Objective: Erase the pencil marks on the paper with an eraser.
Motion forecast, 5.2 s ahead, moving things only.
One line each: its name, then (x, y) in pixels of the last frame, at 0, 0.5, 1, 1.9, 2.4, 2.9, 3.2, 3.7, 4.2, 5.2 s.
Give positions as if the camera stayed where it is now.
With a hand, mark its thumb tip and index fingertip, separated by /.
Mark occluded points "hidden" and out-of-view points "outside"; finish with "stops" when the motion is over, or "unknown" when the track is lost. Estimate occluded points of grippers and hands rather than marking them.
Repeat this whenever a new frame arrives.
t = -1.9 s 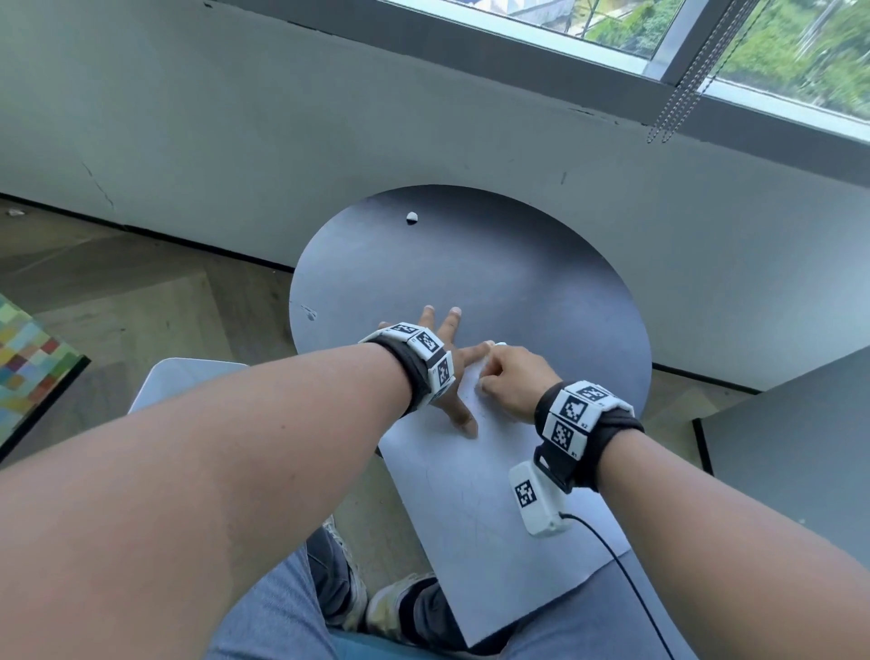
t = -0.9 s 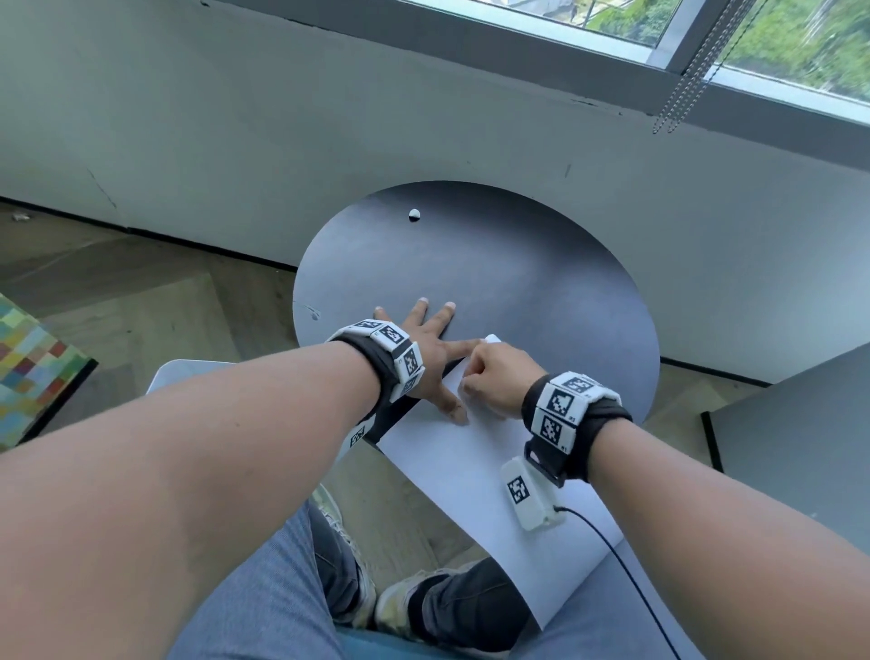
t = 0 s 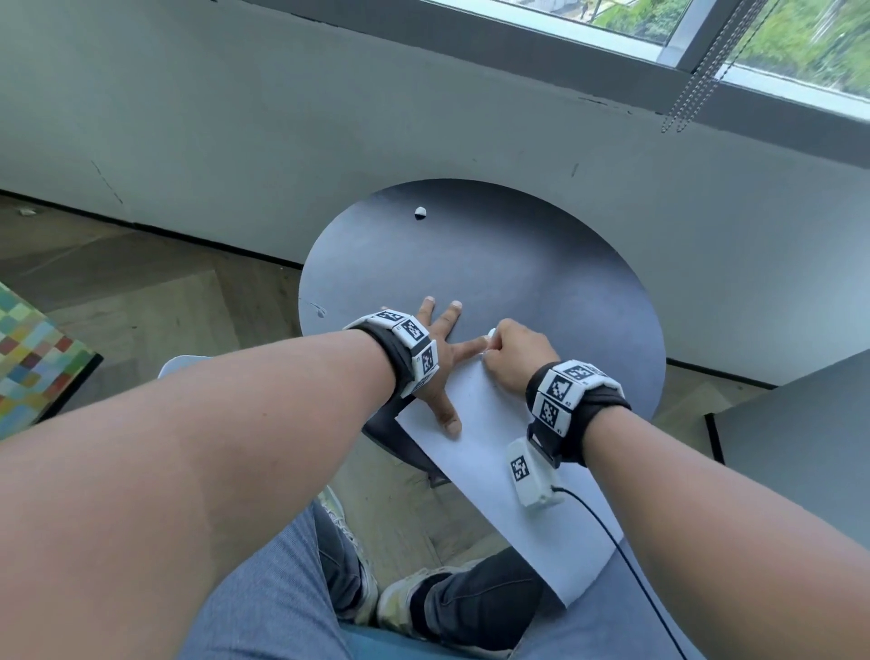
white paper sheet: (514, 463) (510, 480) (500, 469) (512, 464) (478, 432) (461, 442) (459, 439) (458, 440) (458, 440) (456, 421)
small white eraser: (491, 335) (500, 347) (507, 347) (518, 348) (525, 356) hidden hidden hidden hidden hidden
left hand: (457, 437)/(488, 331) (473, 428)/(491, 340) (473, 432)/(489, 335) (464, 428)/(492, 336) (459, 364)/(456, 334) (465, 417)/(470, 329) (480, 422)/(471, 326) (479, 428)/(471, 325) (479, 426)/(464, 321) (462, 433)/(454, 332)
right hand: (493, 349)/(493, 352) (503, 355)/(505, 355) (476, 384)/(474, 390) (527, 344)/(524, 345) (526, 356)/(527, 355) (496, 330)/(503, 339) (486, 340)/(488, 342) (483, 332)/(491, 334) (476, 345)/(482, 347) (477, 369)/(481, 372)

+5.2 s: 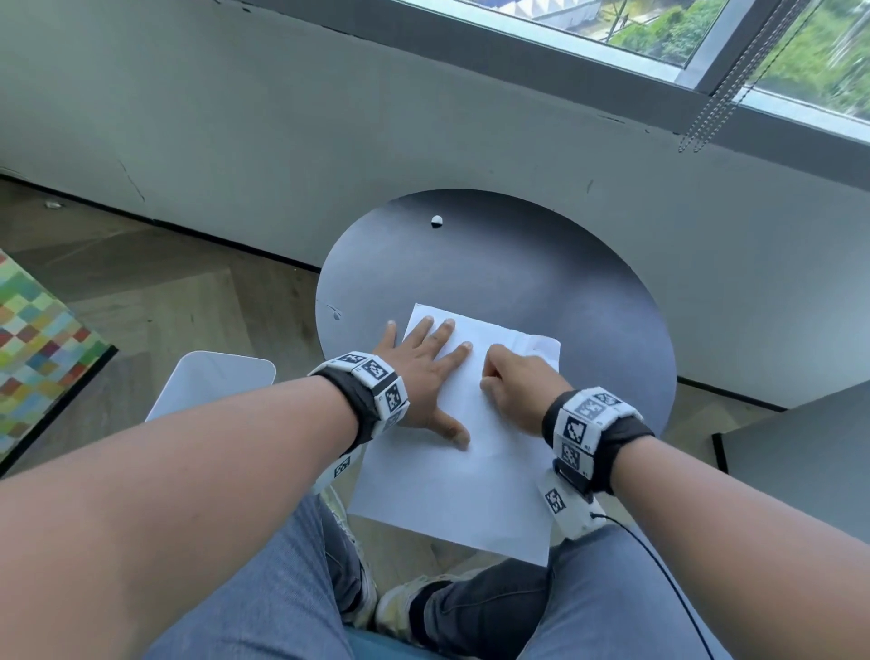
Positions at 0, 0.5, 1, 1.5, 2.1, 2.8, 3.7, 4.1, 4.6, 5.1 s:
left hand: (471, 441)/(465, 341) (467, 453)/(464, 340) (467, 454)/(464, 341) (468, 426)/(465, 342) (465, 429)/(437, 333) stops
right hand: (488, 378)/(492, 381) (487, 352)/(492, 354) (477, 367)/(482, 371) (472, 404)/(477, 404) (482, 350)/(485, 352) (478, 338)/(483, 341) (462, 398)/(467, 401) (474, 330)/(480, 332) (471, 333)/(476, 337) (461, 358)/(470, 362)

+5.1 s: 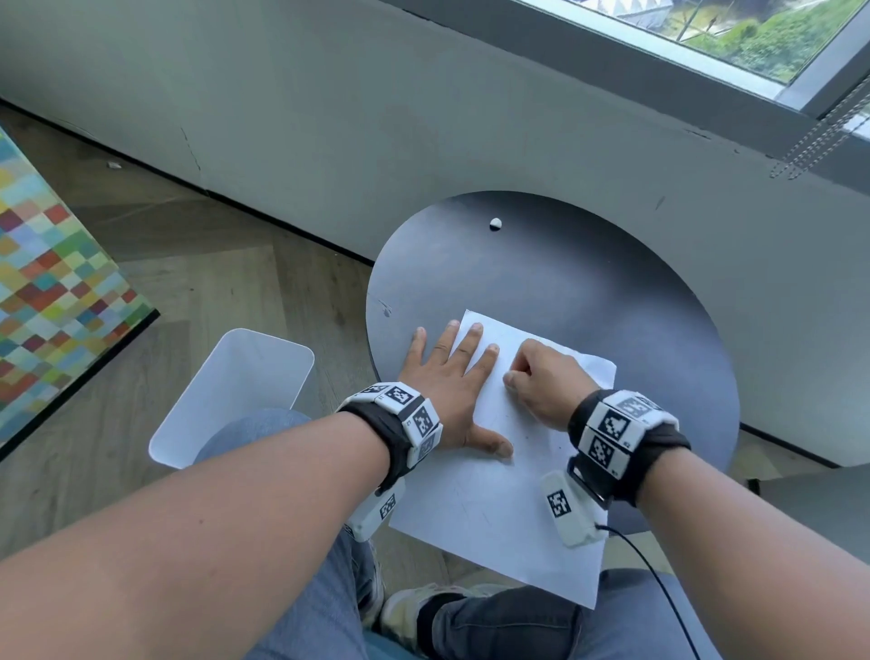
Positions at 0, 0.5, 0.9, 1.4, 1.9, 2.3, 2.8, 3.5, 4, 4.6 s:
white paper sheet: (507, 452) (506, 452) (504, 451) (505, 452) (507, 453) (506, 451) (512, 447) (516, 434) stops
left hand: (515, 447)/(490, 342) (515, 447)/(490, 341) (513, 447)/(490, 342) (515, 448)/(492, 343) (513, 447)/(490, 342) (512, 454)/(496, 349) (510, 458)/(497, 348) (516, 469)/(503, 367) (511, 482)/(502, 368) (511, 481)/(503, 366)
right hand: (511, 372)/(520, 376) (518, 342)/(525, 347) (533, 329)/(539, 332) (523, 352)/(531, 355) (523, 370)/(530, 373) (533, 332)/(538, 335) (511, 419)/(515, 422) (541, 377)/(544, 373) (517, 444)/(522, 449) (519, 449)/(522, 452)

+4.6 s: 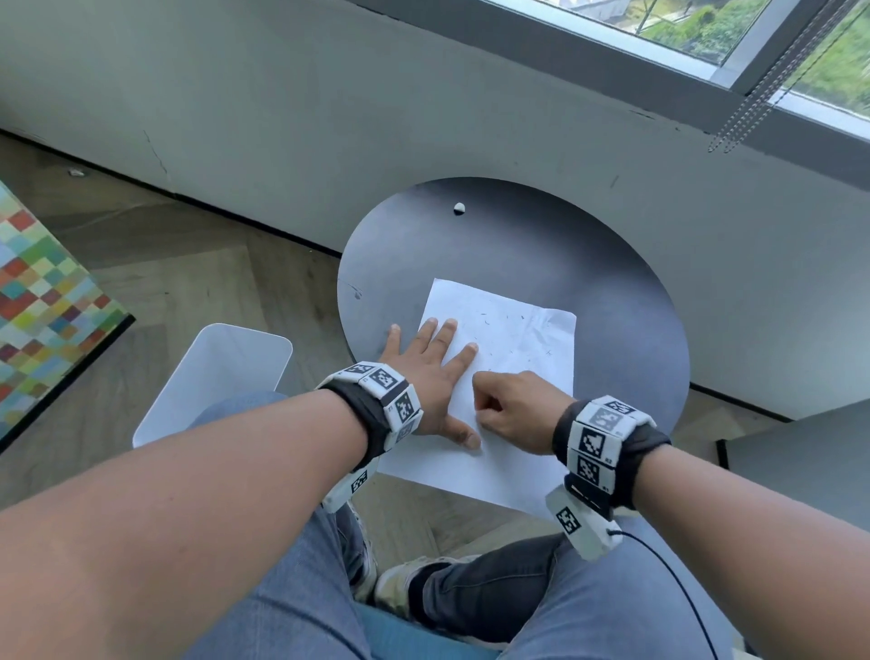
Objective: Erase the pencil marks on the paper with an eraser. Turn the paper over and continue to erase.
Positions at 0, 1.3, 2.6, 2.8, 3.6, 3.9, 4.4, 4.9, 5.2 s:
white paper sheet: (485, 395) (487, 395) (488, 394) (489, 396) (487, 396) (466, 393) (426, 377) (439, 261) (438, 173)
small white eraser: hidden hidden hidden hidden (563, 390) (537, 372) (496, 364) (545, 261) (550, 183)
left hand: (481, 442)/(471, 340) (481, 447)/(492, 344) (482, 449)/(498, 348) (479, 447)/(499, 348) (443, 352)/(426, 306) (429, 329)/(404, 299) (372, 325)/(358, 343) (397, 214)/(406, 217) (366, 171)/(376, 157)
right hand: (487, 412)/(489, 414) (499, 417)/(502, 417) (504, 422)/(512, 423) (519, 369)/(522, 371) (560, 390)/(566, 394) (535, 371)/(541, 375) (492, 363)/(500, 367) (540, 256)/(547, 259) (550, 183)/(553, 180)

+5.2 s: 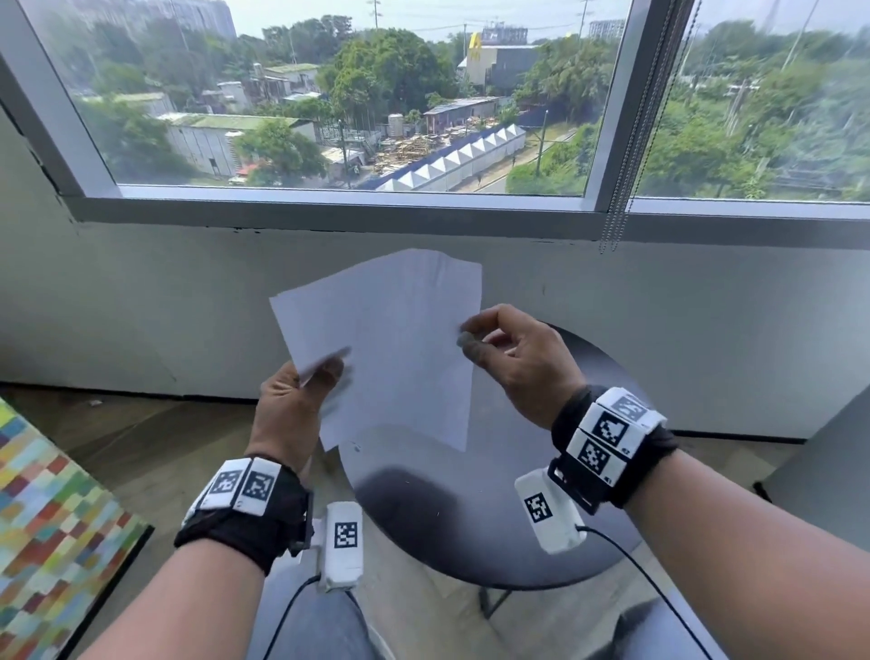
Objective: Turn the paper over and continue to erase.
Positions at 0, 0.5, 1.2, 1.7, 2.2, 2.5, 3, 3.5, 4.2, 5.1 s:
white paper sheet: (389, 351) (444, 426) (474, 503) (480, 506) (475, 507) (472, 505) (471, 488) stops
small white eraser: (465, 339) (514, 386) (550, 439) (557, 418) (538, 457) hidden hidden hidden hidden hidden
left hand: (339, 362)/(345, 349) (394, 422)/(392, 401) (442, 479)/(429, 431) (471, 563)/(452, 458) (461, 563)/(456, 473) (529, 565)/(500, 472) (524, 565)/(499, 460) (524, 568)/(497, 461) (526, 570)/(499, 459) (528, 575)/(511, 465)
right hand: (464, 340)/(467, 336) (509, 387)/(517, 390) (552, 439)/(552, 439) (554, 421)/(556, 418) (537, 459)/(539, 457) (521, 488)/(526, 483) (522, 517)/(528, 512) (516, 496)/(521, 492) (538, 547)/(543, 543) (530, 482)/(535, 481)

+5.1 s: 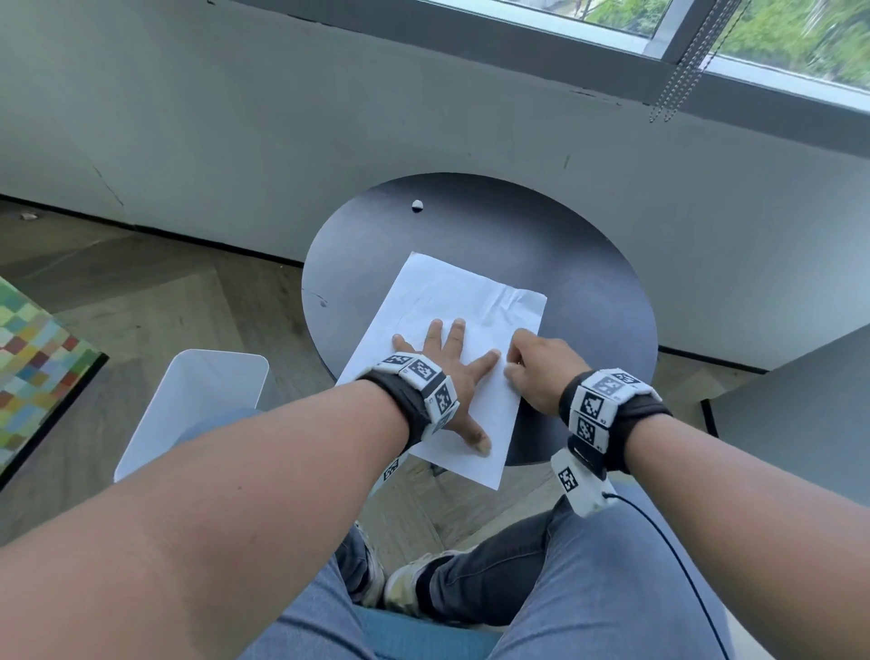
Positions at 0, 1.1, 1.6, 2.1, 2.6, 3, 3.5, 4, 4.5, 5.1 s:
white paper sheet: (446, 363) (449, 367) (424, 362) (442, 366) (459, 373) (458, 373) (467, 378) stops
left hand: (489, 452)/(493, 346) (476, 435)/(456, 346) (463, 431)/(442, 330) (463, 440)/(445, 337) (467, 440)/(448, 341) (467, 441)/(451, 342) (458, 442)/(461, 339) (458, 443)/(461, 341) (482, 440)/(462, 334) (485, 440)/(461, 334)
right hand: (510, 366)/(515, 365) (524, 370)/(524, 370) (480, 354)/(483, 353) (481, 360)/(483, 359) (474, 382)/(477, 381) (480, 396)/(482, 396) (471, 376)/(475, 376) (476, 371)/(480, 368) (473, 369)/(478, 367) (481, 360)/(486, 360)

